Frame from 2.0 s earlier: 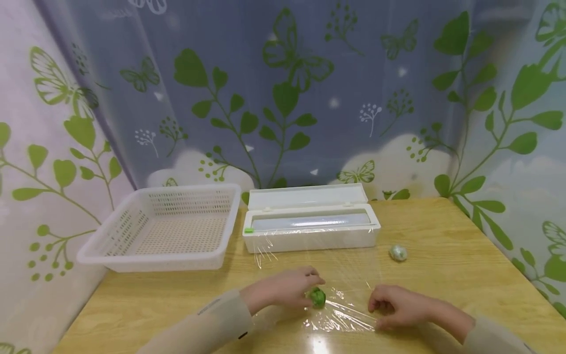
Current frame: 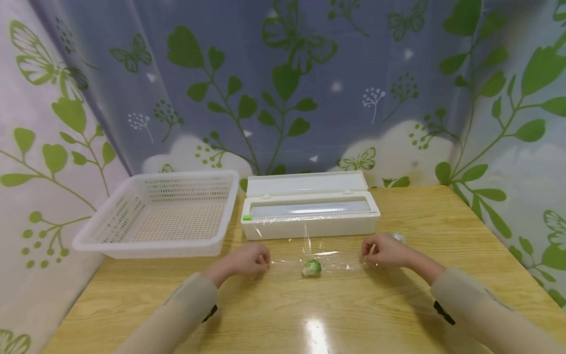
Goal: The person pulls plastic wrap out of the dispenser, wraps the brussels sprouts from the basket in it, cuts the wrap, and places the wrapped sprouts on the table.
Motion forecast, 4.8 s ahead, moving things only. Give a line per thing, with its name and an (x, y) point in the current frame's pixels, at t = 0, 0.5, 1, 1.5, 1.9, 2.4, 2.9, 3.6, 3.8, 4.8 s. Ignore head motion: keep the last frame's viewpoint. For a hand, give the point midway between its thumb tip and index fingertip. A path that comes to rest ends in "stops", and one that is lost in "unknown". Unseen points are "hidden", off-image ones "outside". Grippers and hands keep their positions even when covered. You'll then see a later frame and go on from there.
green brussels sprout: (311, 267) (311, 260) (310, 260) (310, 259) (310, 259) (310, 259) (309, 254) stops
left hand: (269, 261) (262, 256) (259, 259) (257, 261) (265, 261) (261, 264) (260, 250) (257, 243) (257, 242) (257, 247)
right hand: (361, 252) (358, 251) (360, 254) (362, 252) (361, 266) (365, 261) (364, 250) (359, 242) (365, 237) (364, 241)

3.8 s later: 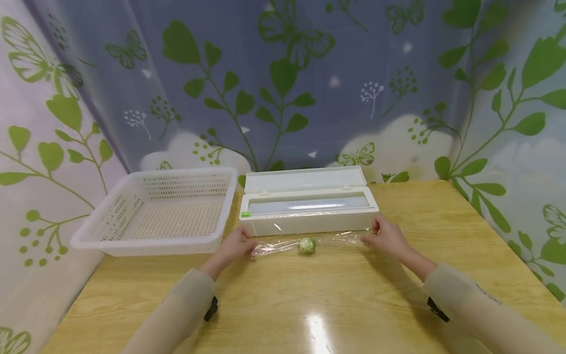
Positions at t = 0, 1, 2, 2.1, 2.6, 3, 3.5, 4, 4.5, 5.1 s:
left hand: (256, 238) (256, 243) (259, 218) (259, 213) (258, 210) (256, 210) stops
right hand: (363, 232) (363, 237) (365, 219) (362, 221) (348, 228) (332, 227) (299, 219) (266, 214) (248, 214) (248, 212)

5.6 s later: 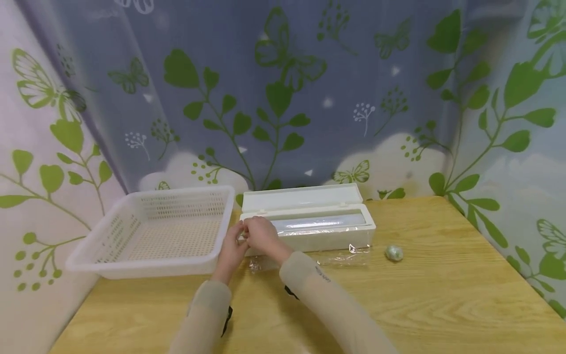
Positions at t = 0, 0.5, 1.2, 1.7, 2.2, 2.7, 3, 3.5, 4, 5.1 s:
green slide cutter tab: (244, 234) (248, 234) (251, 233) (274, 231) (294, 230) (303, 229) (305, 228) (304, 230) (315, 229) (357, 225)
right hand: (248, 232) (251, 233) (255, 232) (274, 230) (293, 229) (301, 229) (299, 227) (300, 228) (312, 227) (351, 224)

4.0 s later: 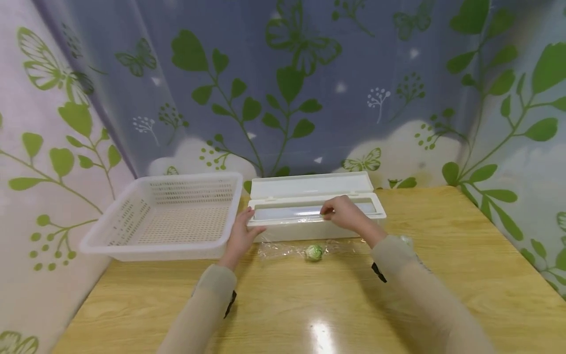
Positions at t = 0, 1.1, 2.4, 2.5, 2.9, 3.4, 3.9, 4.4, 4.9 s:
green slide cutter tab: (324, 216) (367, 213) (374, 213) stops
left hand: (261, 217) (261, 216) (261, 216) (261, 217) (261, 217) (276, 229) (276, 243) (274, 255) (269, 253)
right hand: (321, 214) (361, 213) (369, 212) (371, 213) (371, 212) (370, 212) (369, 215) (361, 224) (366, 243)

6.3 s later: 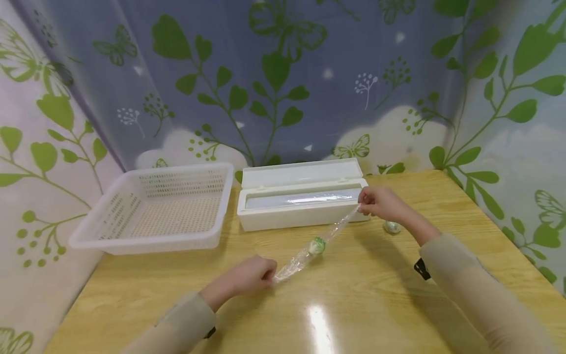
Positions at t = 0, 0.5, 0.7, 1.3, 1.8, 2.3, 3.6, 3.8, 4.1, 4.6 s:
green brussels sprout: (317, 246) (309, 257) (308, 257) (308, 256) (310, 256) (309, 256) stops
sheet of clear plastic wrap: (317, 246) (310, 257) (308, 257) (309, 260) (309, 262) (308, 262) (309, 250) stops
left hand: (272, 277) (302, 312) (305, 312) (302, 261) (305, 259) (305, 255) (309, 249) stops
right hand: (355, 207) (312, 197) (305, 199) (311, 225) (316, 256) (314, 257) (313, 257) (312, 253) (312, 247) (310, 248)

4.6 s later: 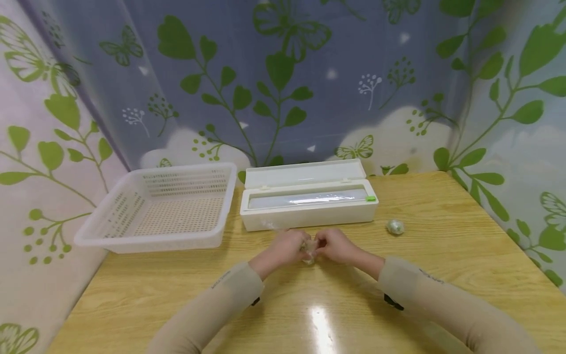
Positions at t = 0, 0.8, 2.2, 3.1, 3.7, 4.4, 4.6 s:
green brussels sprout: (308, 258) (306, 260) (299, 257) (299, 251) (299, 240) (300, 242) (301, 245)
sheet of clear plastic wrap: (309, 251) (305, 258) (292, 260) (293, 257) (296, 253) (303, 253) (304, 255)
left hand: (310, 251) (306, 251) (298, 249) (299, 241) stops
right hand: (312, 248) (308, 250) (300, 247) (301, 242) (301, 228) (301, 236) (304, 239)

